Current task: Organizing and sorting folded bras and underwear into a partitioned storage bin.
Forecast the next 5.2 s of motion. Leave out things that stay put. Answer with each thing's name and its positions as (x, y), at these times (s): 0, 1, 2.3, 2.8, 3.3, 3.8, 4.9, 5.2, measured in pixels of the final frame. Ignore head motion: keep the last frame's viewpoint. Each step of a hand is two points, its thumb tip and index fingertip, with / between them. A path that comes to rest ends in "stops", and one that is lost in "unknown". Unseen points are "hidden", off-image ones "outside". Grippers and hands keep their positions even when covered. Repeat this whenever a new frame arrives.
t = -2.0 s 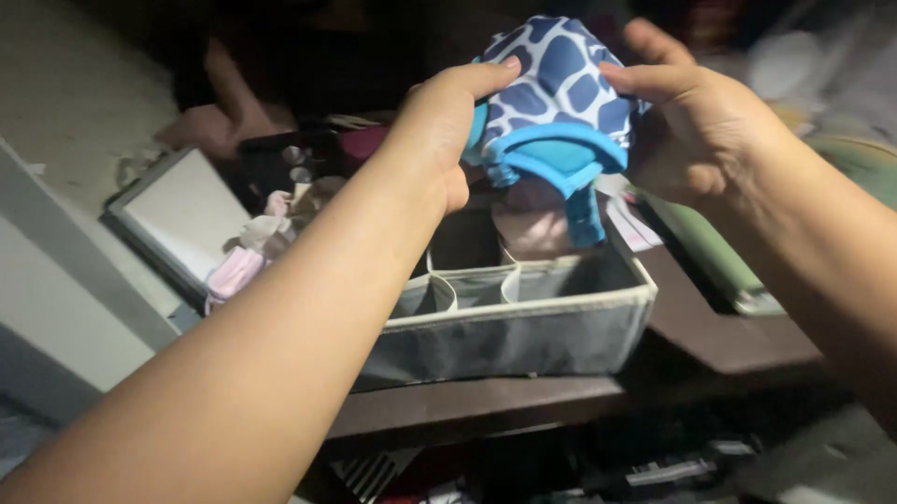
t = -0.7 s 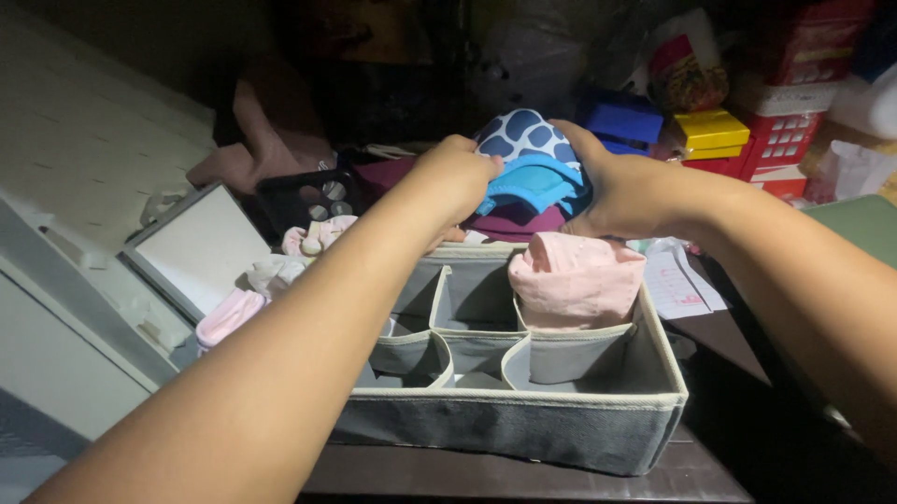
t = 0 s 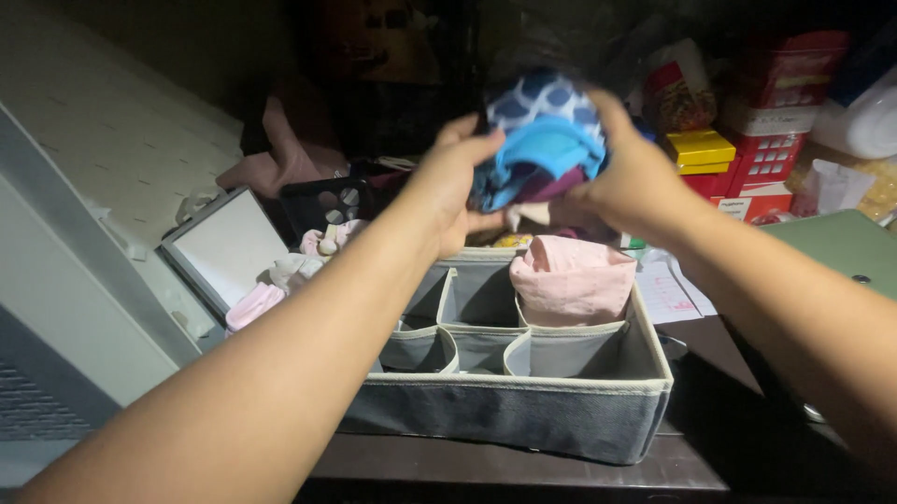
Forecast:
blue giraffe-print bra: (541, 129) (535, 125) (518, 160) stops
dark maroon bra: (544, 186) (524, 171) (524, 204) (504, 227) (469, 267) (388, 361) stops
left hand: (501, 133)/(479, 116) (501, 108)/(508, 128) (509, 188)/(496, 175) (513, 224)/(505, 223) (570, 215)/(543, 147) outside unknown
right hand: (559, 203)/(587, 94) (545, 193)/(580, 99) (564, 207)/(551, 172) (553, 220)/(540, 177) (586, 240)/(591, 183) unknown

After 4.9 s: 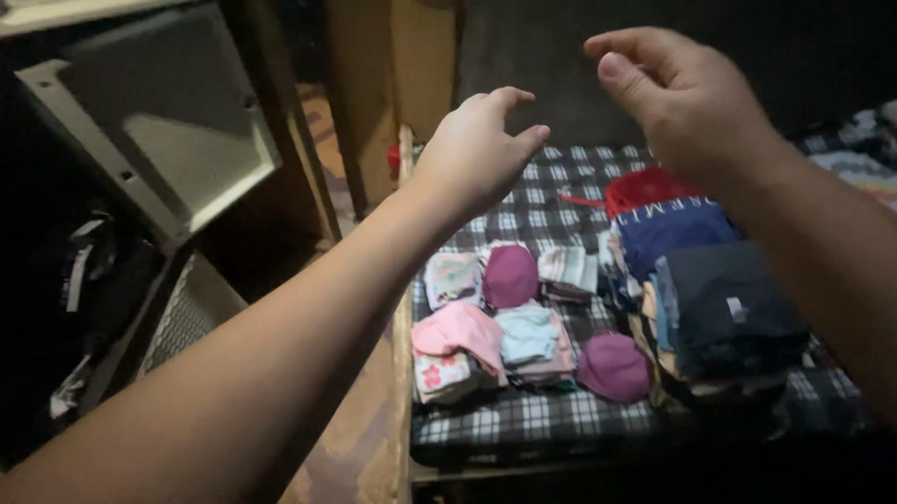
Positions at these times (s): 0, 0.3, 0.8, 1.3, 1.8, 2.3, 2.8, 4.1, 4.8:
light purple bra: (614, 367) (614, 367) (614, 367) (610, 344) (615, 362) (627, 276) (561, 183) hidden outside
left hand: (544, 132)/(524, 98) (613, 188)/(597, 164) (669, 265)/(655, 251) (632, 326)/(602, 298) (631, 349)/(606, 322) (650, 249)/(641, 237) (566, 126)/(557, 133) unknown
right hand: (610, 73)/(602, 47) (679, 136)/(666, 119) (672, 252)/(668, 238) (634, 318)/(637, 293) (634, 342)/(637, 310) (659, 245)/(645, 234) (577, 122)/(553, 119) unknown

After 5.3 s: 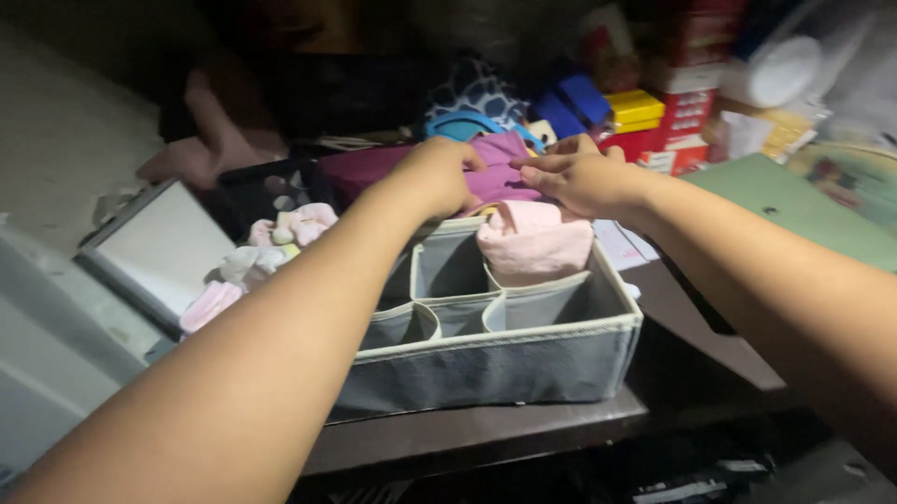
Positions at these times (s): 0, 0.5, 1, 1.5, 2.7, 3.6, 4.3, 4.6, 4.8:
light purple bra: (499, 168) (459, 209) stops
left hand: (475, 209)/(479, 165) outside unknown
right hand: (527, 181)/(525, 174) outside unknown

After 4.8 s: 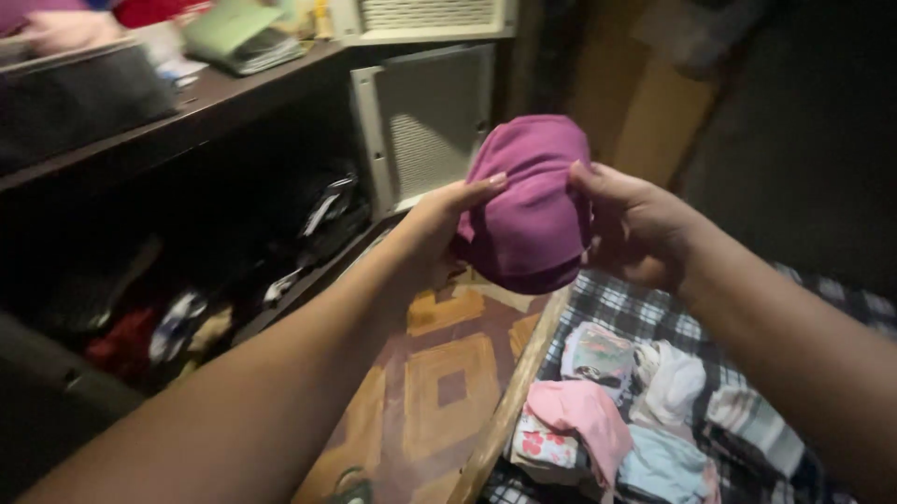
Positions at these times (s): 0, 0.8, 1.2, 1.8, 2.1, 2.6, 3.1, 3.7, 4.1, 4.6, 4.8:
magenta bra: (527, 203) (41, 111) outside outside outside (65, 18) (81, 26) (81, 26) (81, 26) hidden hidden
left hand: (501, 176)/(518, 188) (121, 110)/(165, 132) outside/(62, 39) outside outside (78, 41)/(38, 9) (74, 8)/outside outside (382, 67)/(386, 50) (602, 174)/(600, 155) (667, 214)/(660, 190)
right hand: (580, 165)/(549, 169) (152, 90)/(159, 97) outside/(48, 20) outside outside (78, 28)/(82, 2) (85, 11)/outside (233, 5)/outside (398, 73)/(417, 52) (656, 173)/(678, 154) (740, 207)/(756, 193)

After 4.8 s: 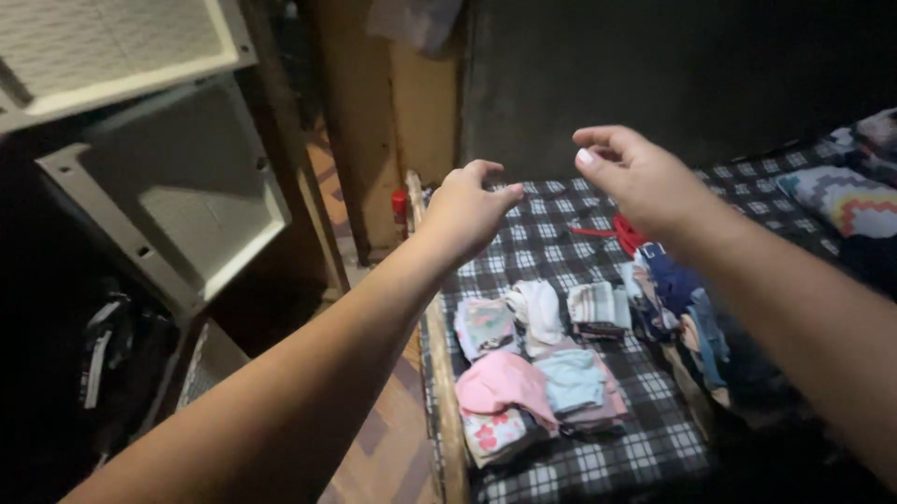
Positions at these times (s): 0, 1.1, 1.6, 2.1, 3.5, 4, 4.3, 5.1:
white bra: (538, 311) (538, 311) (538, 311) (535, 287) (556, 226) (456, 307) (252, 399) outside
left hand: (520, 189)/(494, 168) (587, 226)/(567, 218) (541, 287)/(521, 280) (543, 295)/(525, 290) (537, 218)/(514, 201) (377, 306)/(379, 301) (139, 371)/(207, 341) outside
right hand: (581, 160)/(578, 141) (614, 221)/(605, 209) (550, 288)/(550, 281) (540, 305)/(551, 282) (549, 187)/(521, 182) (437, 269)/(411, 252) (245, 336)/(208, 328) outside

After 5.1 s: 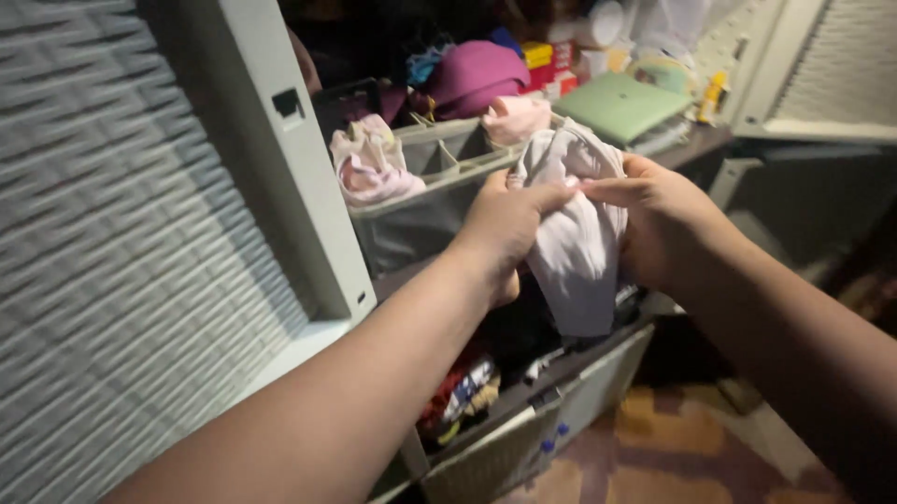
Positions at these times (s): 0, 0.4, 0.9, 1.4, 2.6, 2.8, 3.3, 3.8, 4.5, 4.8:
white bra: (575, 227) (542, 107) (499, 100) (509, 117) (524, 106) (524, 106) hidden hidden hidden hidden
left hand: (571, 181)/(565, 167) (510, 68)/(518, 82) (468, 90)/(435, 88) (490, 109)/(479, 110) (798, 220)/(794, 189) outside outside outside outside outside
right hand: (583, 186)/(569, 157) (556, 90)/(560, 49) (523, 92)/(518, 76) (523, 119)/(506, 108) (806, 229)/(797, 208) outside outside outside outside outside

